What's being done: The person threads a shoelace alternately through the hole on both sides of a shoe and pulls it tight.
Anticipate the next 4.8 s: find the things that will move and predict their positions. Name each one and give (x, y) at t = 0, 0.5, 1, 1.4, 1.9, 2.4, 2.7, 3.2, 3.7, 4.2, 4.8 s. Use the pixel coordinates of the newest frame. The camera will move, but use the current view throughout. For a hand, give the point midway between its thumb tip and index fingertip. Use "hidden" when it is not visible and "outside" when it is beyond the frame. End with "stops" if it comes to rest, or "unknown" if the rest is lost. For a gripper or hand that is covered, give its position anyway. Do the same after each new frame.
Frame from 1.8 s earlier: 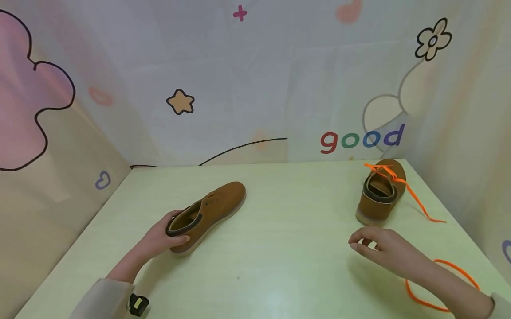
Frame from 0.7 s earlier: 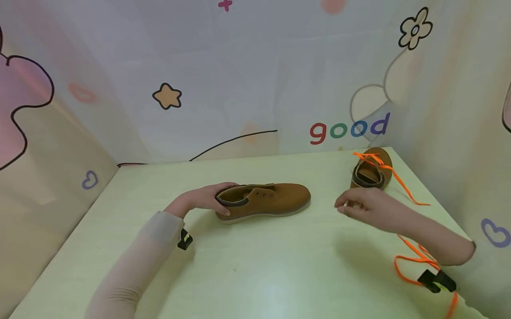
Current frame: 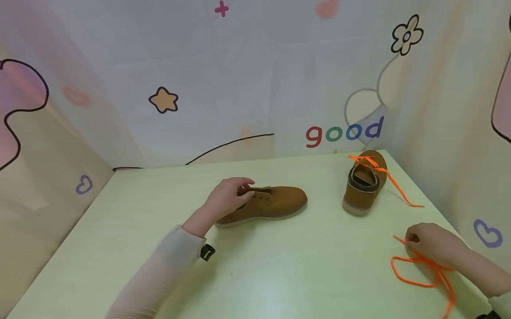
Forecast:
orange shoelace: (395, 258) (382, 253) (325, 241) (314, 240) (308, 238) (300, 236) (278, 207) (285, 206) (291, 204) (287, 209) (283, 210)
left hand: (257, 187) (266, 191) (267, 193) (266, 194) (267, 198) (265, 198) (265, 199) (265, 194) (258, 186) (256, 180) (257, 181)

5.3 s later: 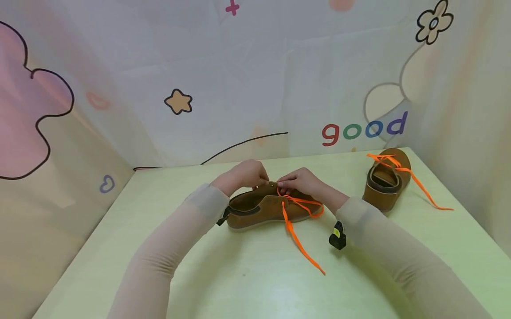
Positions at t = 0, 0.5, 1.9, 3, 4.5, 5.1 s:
orange shoelace: (295, 207) (295, 205) (282, 190) (283, 207) (283, 217) (283, 214)
left hand: (270, 183) (272, 180) (270, 184) (271, 201) stops
right hand: (279, 183) (283, 172) (343, 105) (299, 197) (276, 197) (292, 209)

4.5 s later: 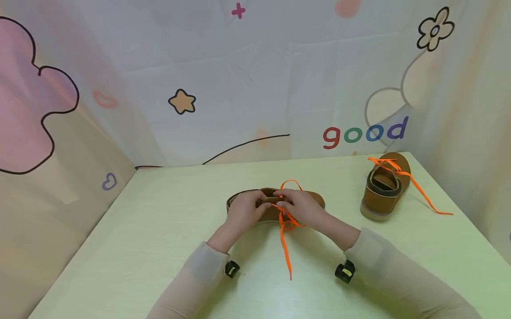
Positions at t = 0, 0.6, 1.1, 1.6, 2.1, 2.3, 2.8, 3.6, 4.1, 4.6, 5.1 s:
orange shoelace: (283, 218) (283, 215) (283, 219) (283, 218) (283, 210) (281, 202) (281, 205) (284, 210) (284, 210) (288, 205) (285, 201)
left hand: (271, 202) (270, 201) (270, 201) (272, 203) (270, 202) (269, 202) (266, 202) (270, 188) stops
right hand: (277, 198) (293, 210) (283, 204) (276, 202) (275, 174) (257, 133) (228, 147) (289, 257) (288, 248) (297, 161) (280, 178)

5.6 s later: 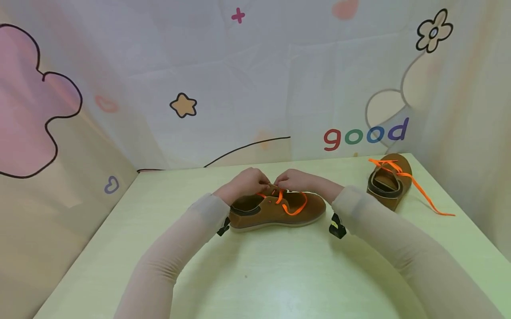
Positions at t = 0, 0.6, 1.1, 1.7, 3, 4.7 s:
orange shoelace: (284, 203) (284, 203) (279, 191) (280, 190) (280, 200) hidden
left hand: (271, 186) (272, 186) (271, 187) (268, 183) (265, 199) (237, 195)
right hand: (278, 187) (274, 182) (269, 131) (272, 130) (270, 192) unknown

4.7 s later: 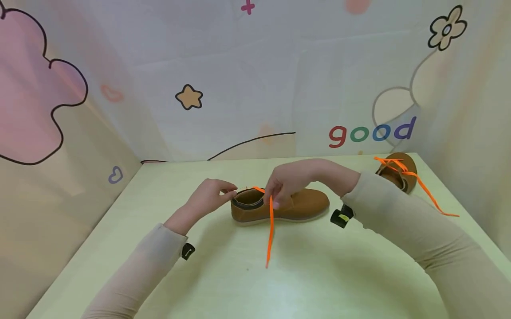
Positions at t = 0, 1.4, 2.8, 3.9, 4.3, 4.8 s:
left hand: (241, 190) (260, 186) (272, 185) (271, 186) (254, 194) (264, 199)

